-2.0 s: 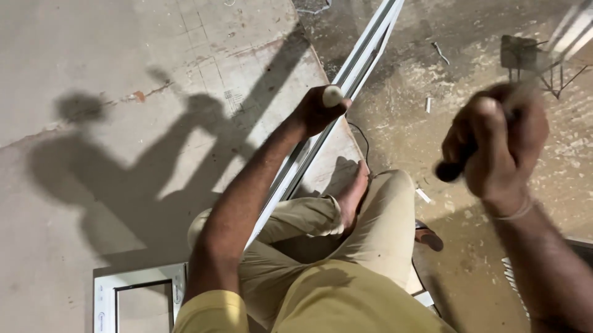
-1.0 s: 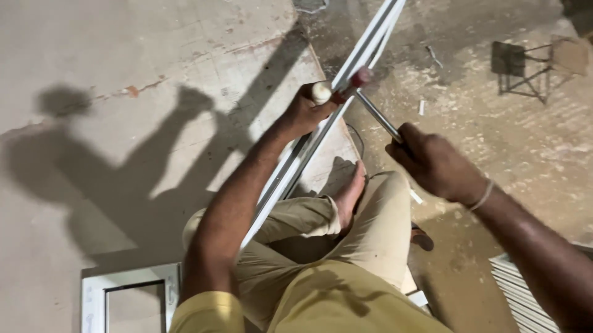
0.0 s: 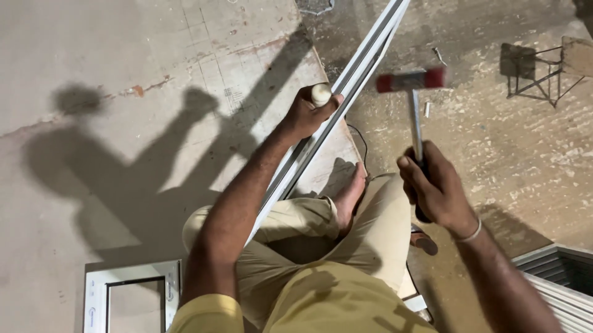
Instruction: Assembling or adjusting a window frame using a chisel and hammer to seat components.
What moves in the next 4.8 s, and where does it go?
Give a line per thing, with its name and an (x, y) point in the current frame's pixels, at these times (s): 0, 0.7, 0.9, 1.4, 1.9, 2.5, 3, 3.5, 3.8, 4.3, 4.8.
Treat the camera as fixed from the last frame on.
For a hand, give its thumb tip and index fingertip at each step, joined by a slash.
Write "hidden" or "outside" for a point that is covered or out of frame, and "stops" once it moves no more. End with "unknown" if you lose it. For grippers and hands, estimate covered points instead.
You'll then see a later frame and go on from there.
chisel with cream handle: (320, 97) (291, 80) (287, 85) (287, 99) (297, 98) (310, 107) (316, 112) (341, 112) (340, 119) stops
red-tipped hammer with black grip: (417, 139) (371, 234) (353, 250) (346, 256) (347, 260) (402, 252) (402, 252) (402, 252) (371, 250) (348, 249) (383, 162)
long white window frame: (320, 125) (336, 128) stops
left hand: (339, 100)/(337, 102) (263, 38)/(272, 44) (253, 46)/(261, 52) (254, 62)/(263, 69) (320, 88)/(305, 104) (335, 101)/(314, 115) (339, 105)/(318, 117) (360, 111)/(340, 119) (359, 120)/(341, 127) (358, 120)/(339, 126) (354, 124)/(344, 127)
right hand: (405, 160)/(406, 166) (360, 235)/(363, 242) (350, 260)/(349, 247) (347, 266)/(350, 260) (347, 268)/(349, 261) (346, 298)/(333, 267) unknown

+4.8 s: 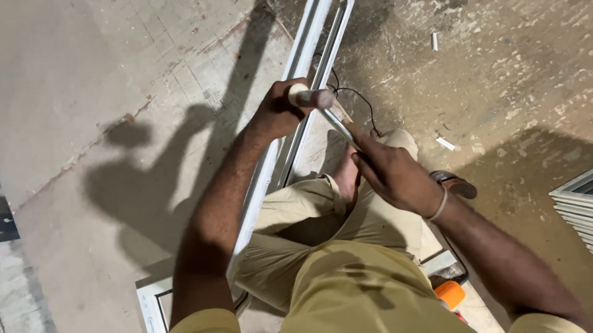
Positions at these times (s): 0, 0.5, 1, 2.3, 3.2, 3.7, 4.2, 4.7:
chisel with cream handle: (296, 96) (294, 91) (300, 94) (298, 88) (301, 85) (300, 81) (303, 79) (299, 76)
red-tipped hammer with black grip: (347, 134) (366, 134) (399, 102) (389, 103) (403, 78) (507, 7) (505, 46) (353, 88)
left hand: (317, 99)/(308, 104) (318, 92)/(307, 102) (318, 98)/(317, 88) (317, 94)/(316, 89) (322, 90)/(317, 83) (319, 85)/(314, 88) (323, 81)/(314, 85) (320, 77)/(314, 82)
right hand: (372, 160)/(372, 121) (378, 155)/(378, 149) (405, 129)/(405, 139) (396, 119)/(396, 123) (411, 100)/(409, 109) (460, 66)/(442, 82) (430, 70)/(417, 80) (352, 113)/(365, 108)

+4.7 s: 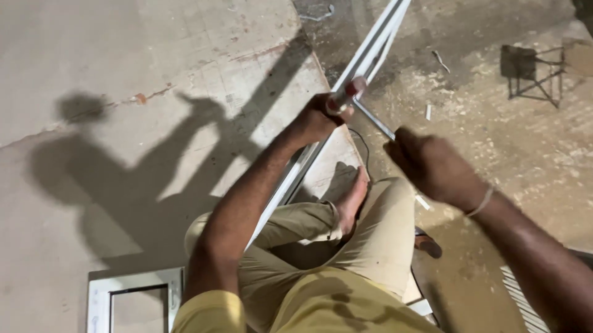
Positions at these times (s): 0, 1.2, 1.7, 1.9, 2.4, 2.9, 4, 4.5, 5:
chisel with cream handle: (332, 107) (299, 164) (305, 203) (287, 175) (250, 151) (280, 171) (369, 242) (367, 242) (366, 237)
red-tipped hammer with black grip: (385, 130) (385, 229) (372, 235) (378, 239) (378, 238) (378, 234) stops
long white window frame: (322, 128) (345, 132) (361, 154) (329, 160) (294, 135) (282, 139) (277, 143) (272, 146) (271, 144)
left hand: (351, 113)/(343, 116) (318, 170)/(301, 153) (325, 209)/(318, 190) (308, 180)/(305, 167) (269, 150)/(266, 142) (303, 186)/(302, 165) (258, 208)/(244, 204) stops
right hand: (388, 150)/(397, 149) (382, 231)/(381, 240) (366, 238)/(366, 246) (369, 241)/(369, 248) (369, 240)/(373, 247) (369, 238)/(372, 244) (368, 236)/(367, 234) stops

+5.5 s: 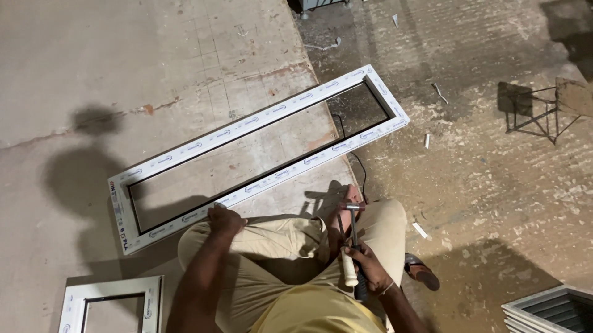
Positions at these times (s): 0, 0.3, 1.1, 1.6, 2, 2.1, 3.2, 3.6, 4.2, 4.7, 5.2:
chisel with cream handle: (346, 253) (346, 254) (347, 253) (350, 261) (350, 263) (351, 258) (276, 199) (285, 193) (279, 194) (281, 194) (286, 189)
red-tipped hammer with black grip: (355, 245) (355, 245) (357, 246) (359, 253) (359, 255) (361, 251) (344, 234) (344, 235) (333, 244) stops
long white window frame: (261, 159) (260, 159) (263, 158) (270, 155) (292, 162) stops
left hand: (247, 220)/(228, 217) (246, 220)/(232, 220) (257, 220)/(244, 221) (248, 207)/(239, 197) (284, 220)/(274, 210) (290, 222)/(278, 208) (273, 197)/(269, 194) (288, 194)/(283, 182) (289, 193)/(276, 189) (290, 194)/(279, 190) (293, 193)/(288, 181)
right hand: (346, 249)/(346, 248) (346, 249)/(346, 247) (347, 251)/(346, 248) (349, 258)/(349, 253) (349, 260)/(350, 255) (351, 259)/(352, 255) (334, 233)/(333, 239) (334, 233)/(333, 240) (345, 217)/(357, 211) (333, 255)/(343, 234) (329, 253)/(335, 234)

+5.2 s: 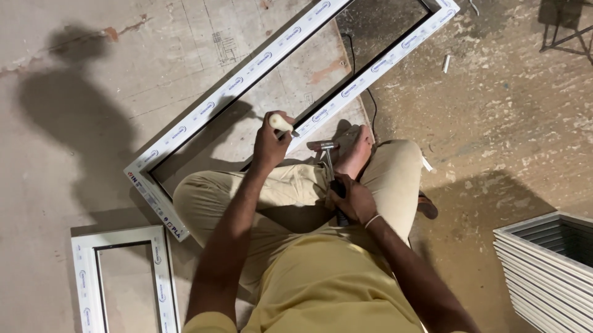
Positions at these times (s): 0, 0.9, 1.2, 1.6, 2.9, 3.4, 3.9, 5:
chisel with cream handle: (284, 126) (294, 120) (290, 120) (298, 121) stops
red-tipped hammer with black grip: (334, 180) (335, 179) (334, 180) (337, 180) (351, 144) (360, 138) (354, 150) (338, 156)
left hand: (292, 131)/(286, 117) (309, 116)/(302, 126) (307, 116)/(300, 125) (315, 118)/(303, 128) (314, 120)/(313, 117) (319, 125)/(310, 128) (318, 124)/(315, 121) (317, 124)/(312, 125)
right hand: (331, 193)/(337, 173) (332, 193)/(338, 173) (331, 194)/(338, 173) (334, 187)/(337, 175) (350, 163)/(353, 157) (355, 162)/(363, 162) (347, 171)/(355, 165) (349, 169)/(348, 166)

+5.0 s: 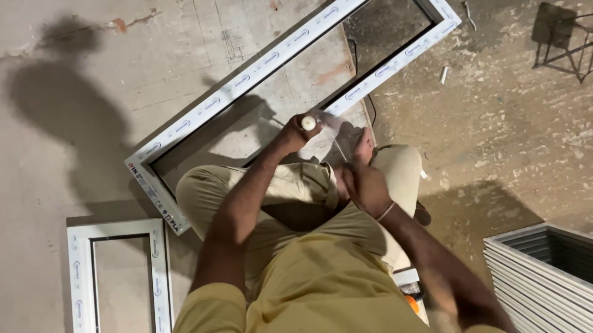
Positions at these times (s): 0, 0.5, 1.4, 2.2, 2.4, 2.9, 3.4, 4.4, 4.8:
chisel with cream handle: (308, 124) (308, 128) (321, 158) (298, 115) (306, 114) (303, 117) (306, 118) (306, 124) (304, 124)
red-tipped hammer with black grip: (344, 158) (342, 166) (377, 188) (332, 147) (437, 140) (412, 144) (377, 159) (339, 156) (337, 156)
left hand: (322, 127)/(317, 128) (323, 129)/(320, 126) (331, 174)/(330, 165) (314, 115)/(310, 119) (319, 117)/(313, 121) (317, 119)/(310, 123) (319, 120)/(314, 123) (320, 125)/(318, 121) (320, 125)/(320, 117)
right hand: (355, 171)/(354, 169) (350, 180)/(355, 173) (366, 198)/(367, 208) (335, 165)/(342, 163) (375, 159)/(374, 158) (367, 157)/(366, 155) (357, 164)/(357, 167) (339, 173)/(346, 167) (337, 173)/(344, 163)

